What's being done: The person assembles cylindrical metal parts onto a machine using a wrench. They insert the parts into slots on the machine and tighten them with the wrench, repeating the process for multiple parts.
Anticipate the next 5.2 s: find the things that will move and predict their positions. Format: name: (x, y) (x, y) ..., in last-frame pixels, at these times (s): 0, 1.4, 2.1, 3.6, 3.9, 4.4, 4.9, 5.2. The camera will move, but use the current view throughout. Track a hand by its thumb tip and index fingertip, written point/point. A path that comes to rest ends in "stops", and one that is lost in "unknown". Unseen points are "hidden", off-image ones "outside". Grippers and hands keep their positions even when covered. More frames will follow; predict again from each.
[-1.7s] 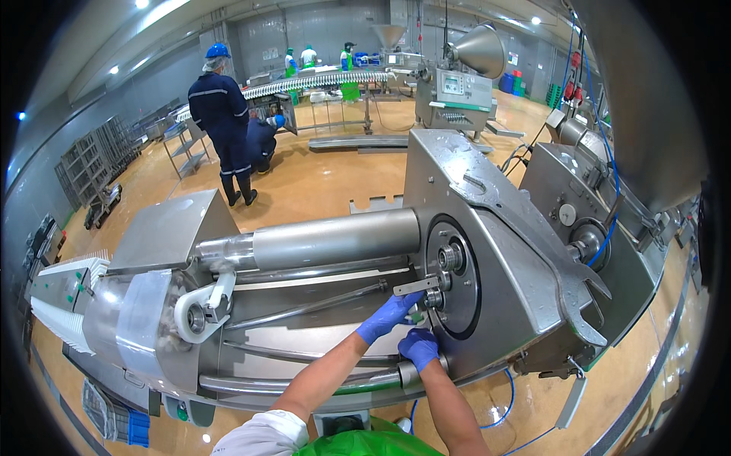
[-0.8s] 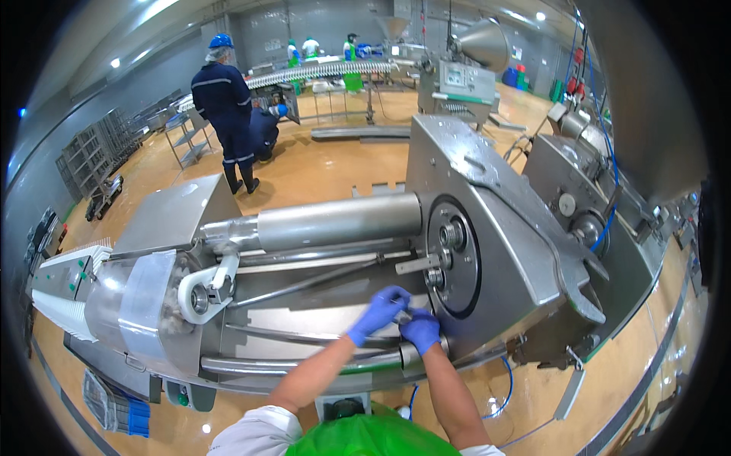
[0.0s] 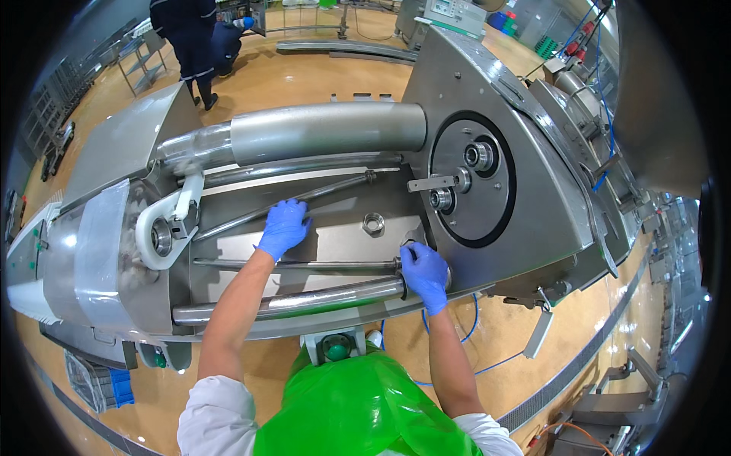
steel tube with flanged end: (286, 203) (278, 208) (239, 204) (307, 183) (319, 189) (313, 228) (322, 235) (334, 232)
left hand: (305, 219)/(300, 211) (302, 227)/(291, 231) (303, 228)/(292, 231) (296, 225)/(294, 235) (280, 245)/(286, 248) (271, 273)/(288, 270) (258, 264)/(278, 267) (263, 264)/(282, 264)
right hand: (405, 249)/(407, 252) (416, 246)/(420, 244) (422, 248)/(427, 244) (412, 247)/(417, 246) (412, 247)/(414, 247) (412, 248)/(415, 250) (410, 246)/(411, 245) (412, 245)/(414, 236)

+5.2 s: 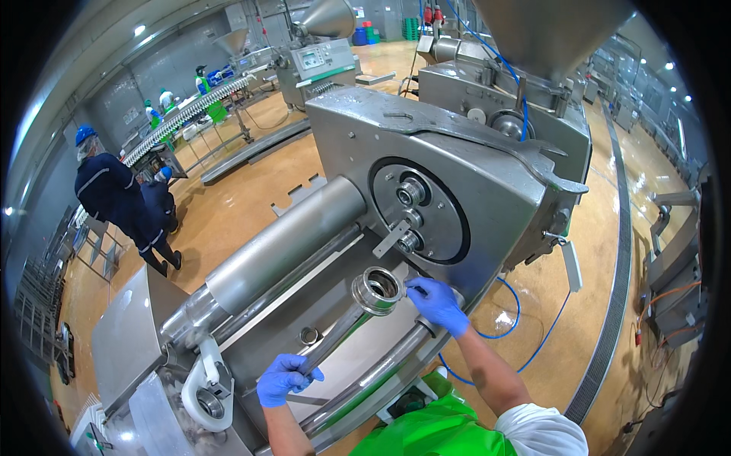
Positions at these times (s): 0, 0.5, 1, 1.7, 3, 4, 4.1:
steel tube with flanged end: (331, 341) (331, 335) (334, 386) (299, 381) (321, 364) (341, 362) (341, 362)
steel tube with flanged end: (343, 359) (343, 359) (343, 359) (343, 359) (343, 359) (325, 343) (324, 341)
left hand: (302, 382)/(317, 373) (305, 381)/(317, 373) (306, 398)/(310, 381) (304, 379)/(315, 368) (341, 356)/(330, 362) (360, 320)/(353, 315) (361, 322)/(354, 315)
right hand: (410, 291)/(407, 283) (404, 312)/(383, 280) (408, 406)/(395, 388) (334, 430)/(301, 364) (416, 294)/(418, 291) (414, 291)/(414, 285) (415, 291)/(414, 283)

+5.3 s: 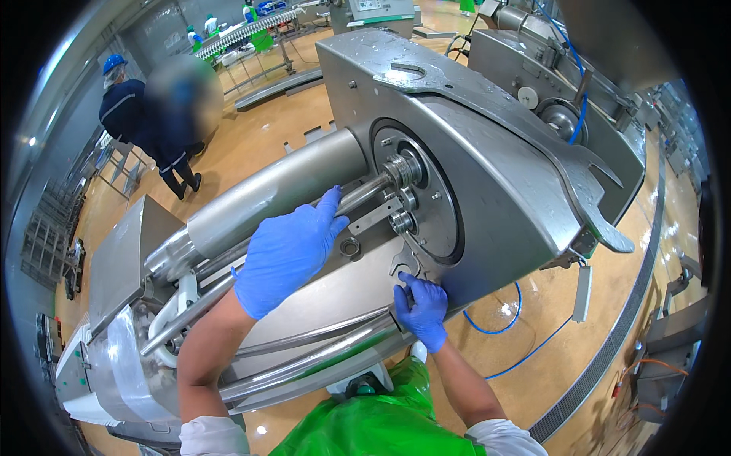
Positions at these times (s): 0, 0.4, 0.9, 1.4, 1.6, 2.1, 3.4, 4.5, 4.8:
steel tube with flanged end: (311, 335) (311, 335) (311, 335) (306, 305) (304, 304) (301, 279) (295, 277) (310, 310) (310, 310)
steel tube with flanged end: (280, 242) (281, 236) (275, 246) (267, 238) (267, 238) (267, 238) (267, 238) (254, 252) (260, 245)
left hand: (338, 223)/(333, 195) (343, 215)/(335, 192) (356, 214)/(347, 190) (314, 313)/(308, 294) (311, 311)/(307, 298) (304, 290)/(305, 268) (306, 282)/(303, 270) (323, 231)/(292, 228) (321, 227)/(292, 222)
right hand: (398, 287)/(402, 276) (398, 294)/(401, 281) (403, 287)/(408, 274) (407, 281)/(409, 271) (409, 282)/(411, 273) (411, 282)/(412, 273) stops

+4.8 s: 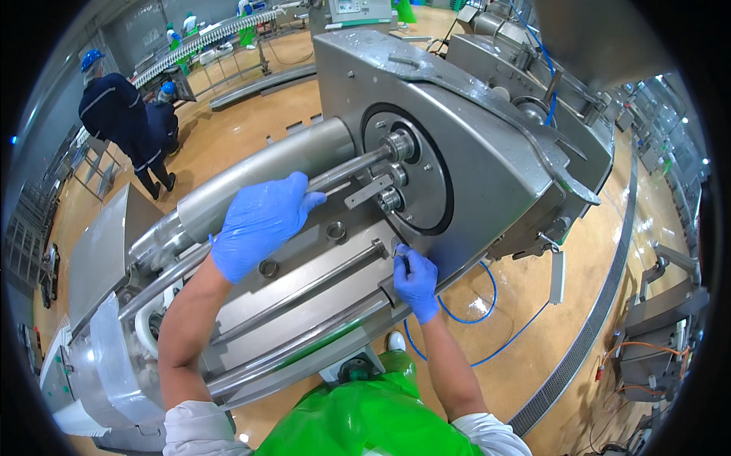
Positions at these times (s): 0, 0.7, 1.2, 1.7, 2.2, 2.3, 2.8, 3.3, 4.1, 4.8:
steel tube with flanged end: (263, 217) (274, 204) (249, 211) (243, 303) (317, 310) (318, 308) (291, 249) (266, 209) (281, 202) (232, 226)
left hand: (320, 200)/(292, 197) (308, 200)/(284, 201) (282, 205)/(267, 218) (274, 329)/(246, 299) (325, 323)/(328, 306) (326, 328)/(328, 308) (321, 247)/(304, 242) (309, 205)/(286, 201) (326, 206)/(297, 206) (343, 190)/(315, 191)

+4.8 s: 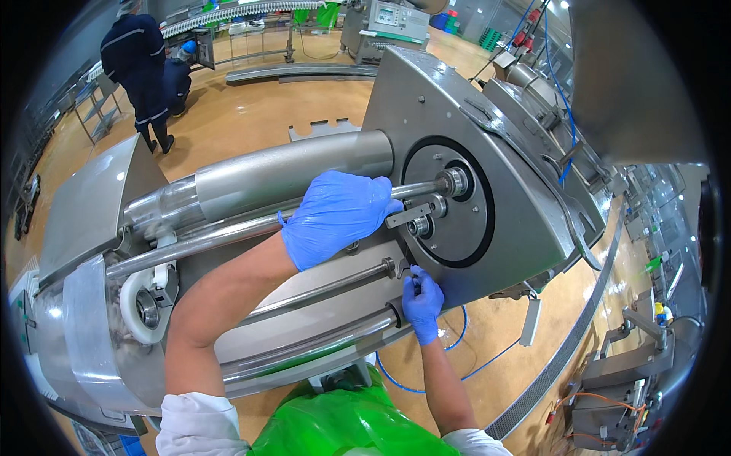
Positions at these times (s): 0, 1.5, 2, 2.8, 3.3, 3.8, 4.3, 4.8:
steel tube with flanged end: (291, 218) (271, 217) stops
steel hex nut: hidden (270, 268) (156, 289) (159, 257) (457, 187) (471, 186) (479, 185) (467, 185)
left hand: (399, 209)/(371, 202) (283, 277)/(270, 250) (191, 294)/(171, 269) (177, 268)/(157, 226) (412, 203)/(414, 168) (418, 204)/(429, 172) (436, 210)/(422, 160) (436, 203)/(415, 170)
right hand: (407, 279)/(414, 269) (423, 277)/(422, 268) (420, 278)/(420, 269) (411, 280)/(413, 271) (394, 286)/(397, 277) (391, 291)/(391, 284) stops

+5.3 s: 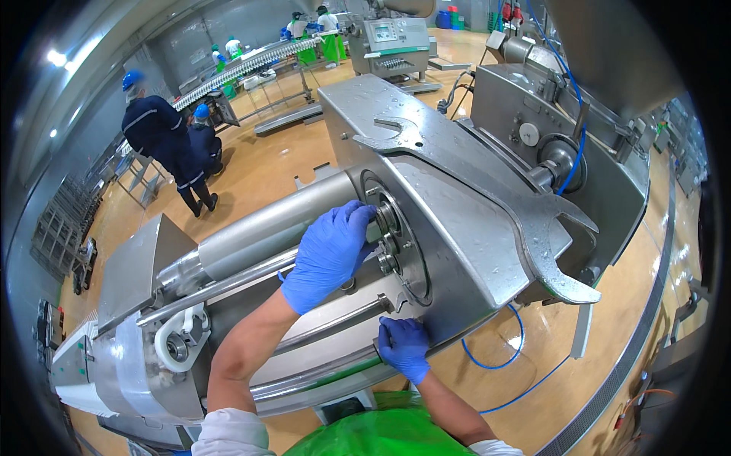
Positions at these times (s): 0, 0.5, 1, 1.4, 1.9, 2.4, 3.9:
steel hex nut: (372, 225) (370, 220) (377, 218) (375, 219) (382, 216) (382, 217) (392, 210)
left hand: (376, 246)/(370, 208) (379, 239)/(362, 207) (383, 235)/(361, 222) (387, 245)/(367, 206) (386, 228)/(362, 222) (374, 224)/(356, 198) (382, 237)/(376, 207)

